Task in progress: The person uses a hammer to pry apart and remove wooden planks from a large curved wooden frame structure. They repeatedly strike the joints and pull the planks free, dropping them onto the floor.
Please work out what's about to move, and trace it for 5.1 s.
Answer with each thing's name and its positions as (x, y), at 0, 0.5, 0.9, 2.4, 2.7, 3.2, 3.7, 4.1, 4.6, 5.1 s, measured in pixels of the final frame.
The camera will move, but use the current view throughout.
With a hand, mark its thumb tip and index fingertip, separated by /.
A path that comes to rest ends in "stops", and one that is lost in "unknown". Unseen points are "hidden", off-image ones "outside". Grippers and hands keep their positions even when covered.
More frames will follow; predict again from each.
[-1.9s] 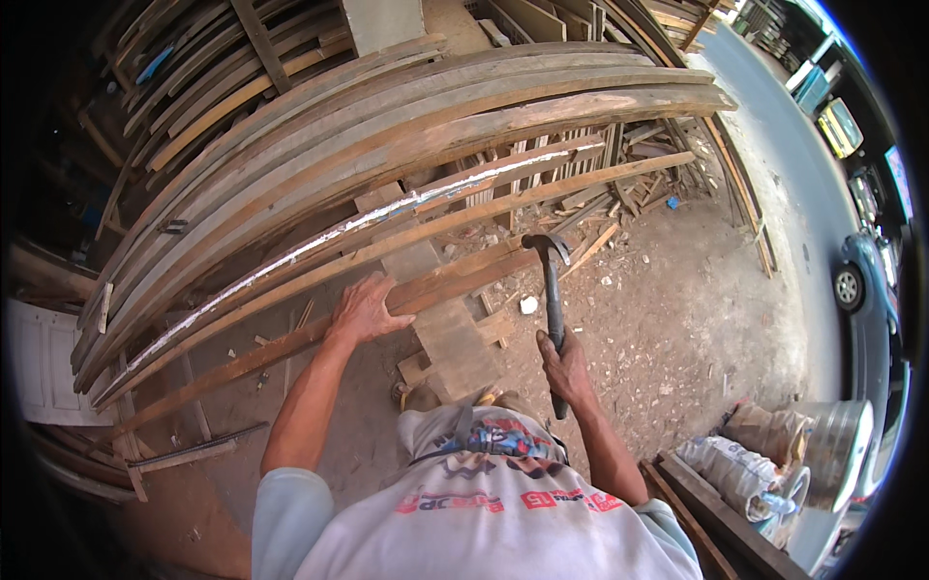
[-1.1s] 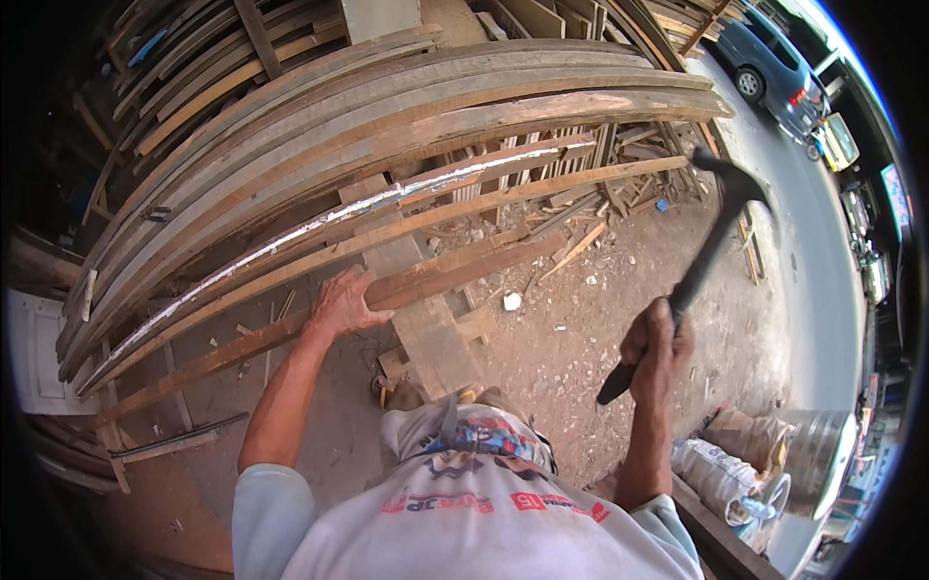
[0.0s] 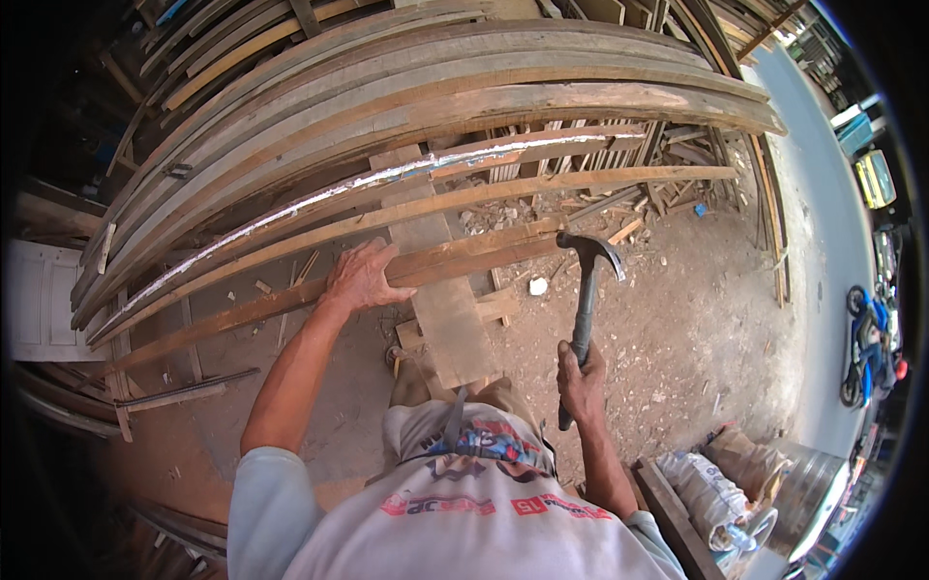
claw hammer: (585, 312) (591, 360) (758, 350) (674, 391) (652, 411) (782, 378) (658, 335) (696, 338) (714, 345) (613, 387)
long brown wooden plank: (319, 291) (331, 302) (349, 317) (365, 364) (385, 361) (460, 317) (460, 317) (475, 319) (382, 288) (382, 288)
short reddish wood strip: (476, 262) (487, 270) hidden hidden hidden hidden hidden hidden hidden (516, 334)
left hand: (406, 293)/(388, 252) (410, 306)/(395, 266) (385, 328)/(372, 282) (449, 372)/(443, 334) (457, 369)/(452, 330) (521, 324)/(508, 284) (520, 313)/(504, 273) (531, 317)/(527, 282) (596, 293)/(584, 274) (539, 329)/(530, 325)
right hand: (562, 342)/(566, 355) (568, 381)/(570, 395) (695, 389)/(689, 376) (641, 413)/(636, 423) (629, 424)/(622, 437) (753, 405)/(745, 398) (645, 352)/(639, 360) (683, 349)/(672, 360) (693, 362)/(685, 370) (608, 401)/(605, 414)

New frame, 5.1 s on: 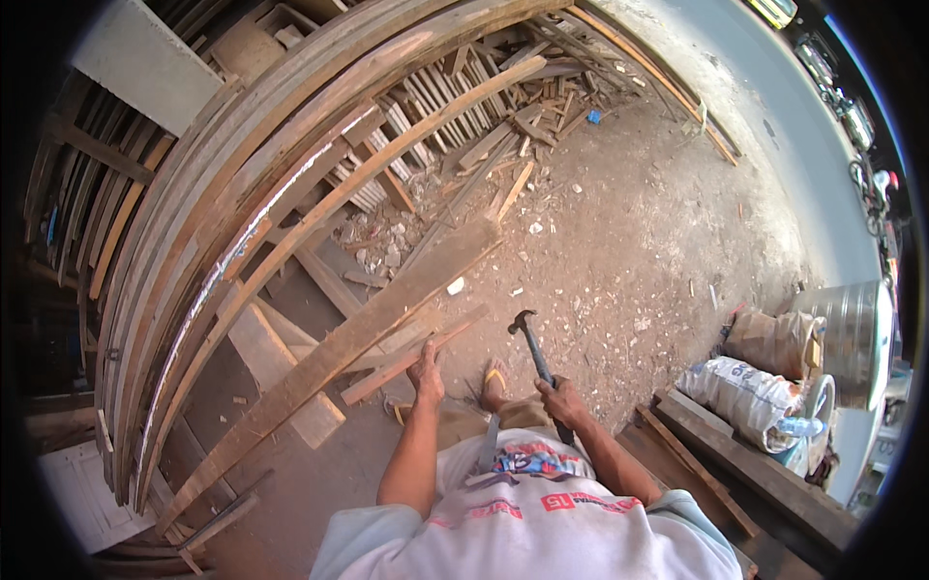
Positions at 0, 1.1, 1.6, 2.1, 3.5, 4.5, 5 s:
claw hammer: (539, 362) hidden hidden hidden hidden (243, 483) (210, 485)
short reddish wood strip: (412, 357) (470, 382) (538, 355) (574, 309) hidden hidden hidden
left hand: (430, 342)/(426, 340) (480, 373)/(478, 375) (543, 344)/(542, 338) (568, 351)/(560, 328) (413, 443)/(414, 445) (367, 521)/(373, 519) (398, 555)/(406, 554)
right hand: (538, 380)/(544, 394) (578, 458)/(579, 466) (575, 453)/(579, 462) (564, 439)/(569, 446) (562, 403)/(573, 406) (269, 510)/(282, 500) (220, 502)/(234, 498)

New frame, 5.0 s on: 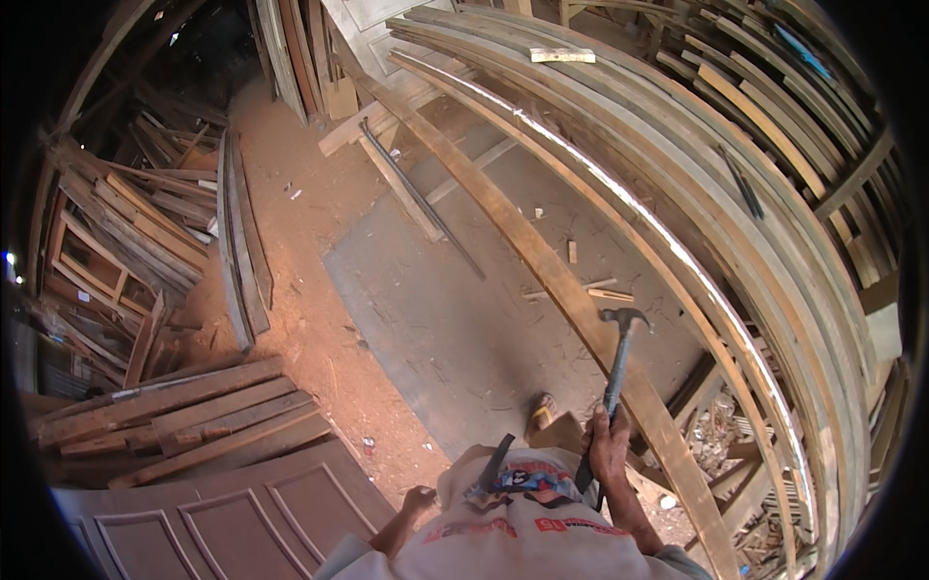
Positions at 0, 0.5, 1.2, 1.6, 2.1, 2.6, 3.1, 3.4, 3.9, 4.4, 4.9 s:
claw hammer: (617, 380) (525, 263) (424, 156) (398, 126) (366, 106) (372, 115) (392, 134) (385, 130) (351, 105) (327, 145) (329, 153)
long brown wooden plank: (549, 268) (549, 268) (549, 268) (549, 268) (549, 268) (549, 268) (549, 268) (549, 268) (549, 268) (395, 117) (386, 97)
left hand: (437, 493)/(433, 493) (441, 459)/(436, 458) (346, 281)/(344, 284) (319, 298)/(322, 306) (307, 272)/(307, 275) (287, 197)/(287, 202) (310, 149)/(310, 153) (324, 106)/(324, 99) (340, 77)/(350, 62) (339, 66)/(347, 62) (354, 83)/(364, 79)
right hand: (601, 406)/(599, 419) (517, 284)/(522, 296) (415, 164)/(424, 179) (389, 131)/(393, 140) (360, 109)/(363, 118) (369, 116)/(367, 123) (387, 137)/(384, 142) (381, 133)/(376, 138) (348, 103)/(345, 111) (329, 139)/(324, 144) (328, 148)/(322, 150)

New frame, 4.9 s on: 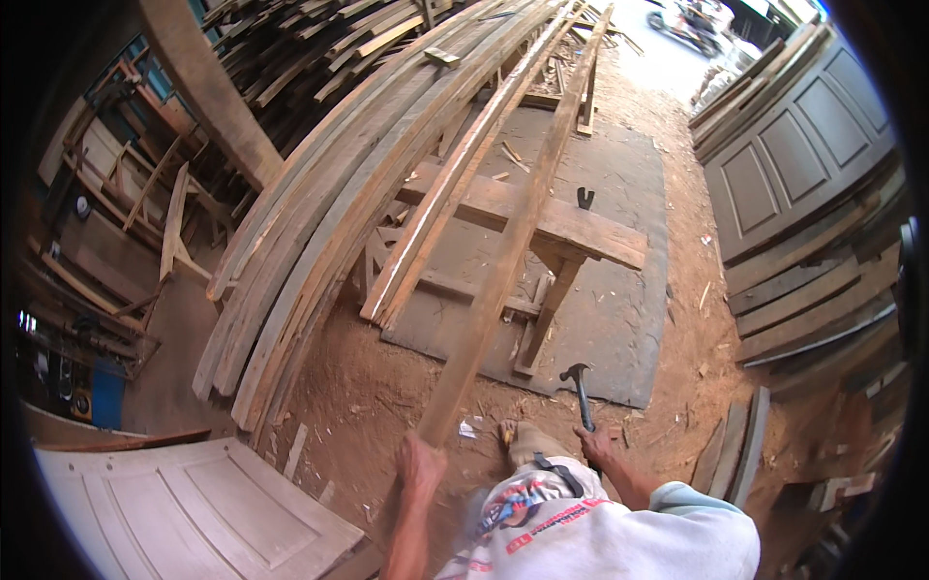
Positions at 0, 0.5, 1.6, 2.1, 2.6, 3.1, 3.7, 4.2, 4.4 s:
claw hammer: (585, 410) (602, 424) hidden (608, 410) (614, 395) (642, 437) (647, 453) (653, 459) (561, 381)
long brown wooden plank: (525, 217) (519, 247) (538, 205) (546, 204) stops
left hand: (437, 450)/(416, 439) (494, 355)/(486, 369) (488, 399)/(474, 393) (539, 289)/(525, 299) (546, 283)/(540, 293) (547, 281)/(541, 298) (551, 284)/(545, 300) (549, 288)/(545, 296) (549, 289)/(544, 288)
right hand: (575, 427)/(585, 437) (594, 442)/(601, 449) (589, 501)/(596, 509) (604, 425)/(608, 436) (573, 414)/(582, 414) (578, 412)/(579, 412) (589, 405)/(590, 408) (590, 408)/(594, 408) (554, 400)/(560, 409)

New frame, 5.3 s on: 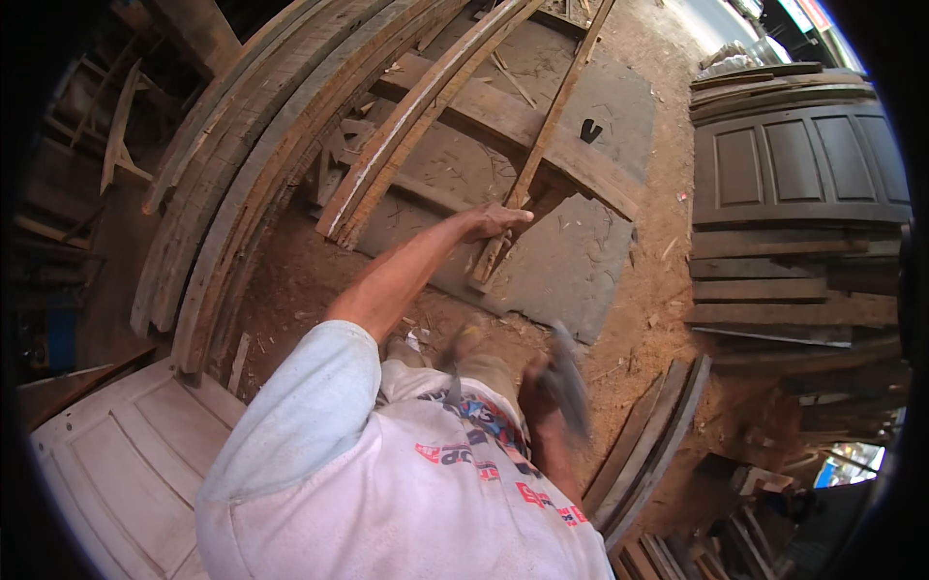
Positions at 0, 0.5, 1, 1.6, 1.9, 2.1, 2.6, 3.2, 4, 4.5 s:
claw hammer: (560, 380) (595, 426) (618, 423) (533, 370) (548, 374) (549, 372) (537, 357) (574, 321) (584, 241) (444, 191)
long brown wooden plank: (549, 130) (550, 134) (550, 126) (538, 94) (543, 69) (542, 63) (538, 67) (561, 73) (514, 134) (528, 112)
left hand: (530, 215)/(516, 217) (538, 216)/(523, 221) (537, 217)/(521, 221) (493, 196)/(480, 213) (466, 196)/(429, 180) (462, 208)/(424, 184) (457, 202)/(431, 185) (469, 190)/(431, 161) (458, 244)/(441, 236) (459, 237)/(445, 240)
right hand: (530, 355)/(534, 356) (552, 364)/(552, 364) (560, 358)/(560, 360) (521, 400)/(524, 414) (527, 402)/(528, 414) (531, 397)/(534, 408) (528, 380)/(531, 392) (574, 349)/(568, 341) (613, 201)/(614, 202) (406, 178)/(428, 169)

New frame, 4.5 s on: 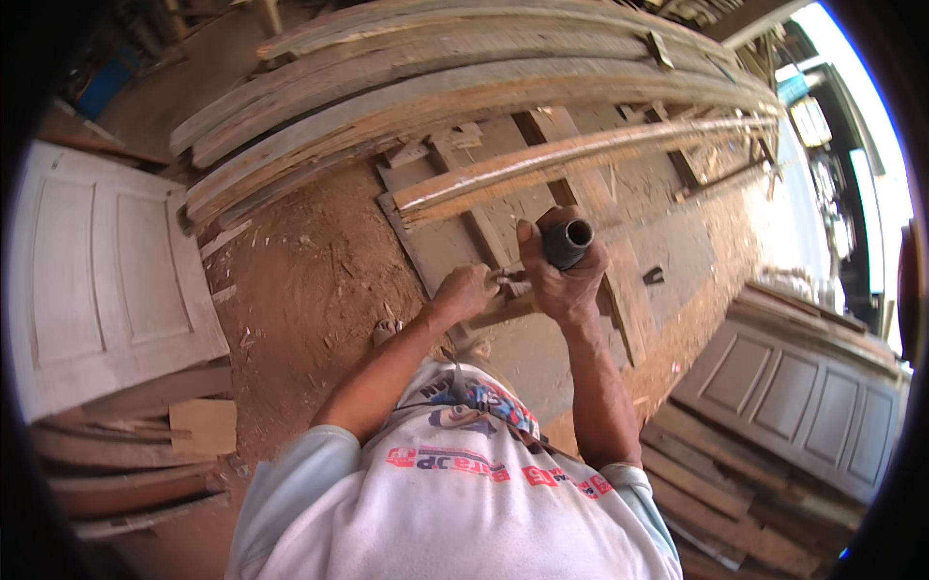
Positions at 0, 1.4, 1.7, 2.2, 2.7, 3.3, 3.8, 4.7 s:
claw hammer: (540, 261) (517, 260) (611, 244) (524, 257) (612, 249) (633, 245) (641, 240) (652, 238)
long brown wooden plank: (624, 232) (610, 228) (644, 239) (608, 232) (647, 218) (678, 206) (578, 250) (669, 215)
left hand: (498, 289)/(485, 282) (497, 296)/(489, 282) (504, 293)/(499, 277) (498, 288)/(486, 277) (506, 292)/(501, 277) (508, 292)/(502, 278) (500, 290)/(495, 275) (503, 284)/(499, 266)
right hand: (520, 227)/(541, 234) (533, 246)/(536, 235) (644, 191)/(647, 199) (569, 225)/(576, 216) (639, 203)/(643, 211) (636, 218)/(642, 212) (677, 216)/(673, 228) (659, 192)/(658, 205)

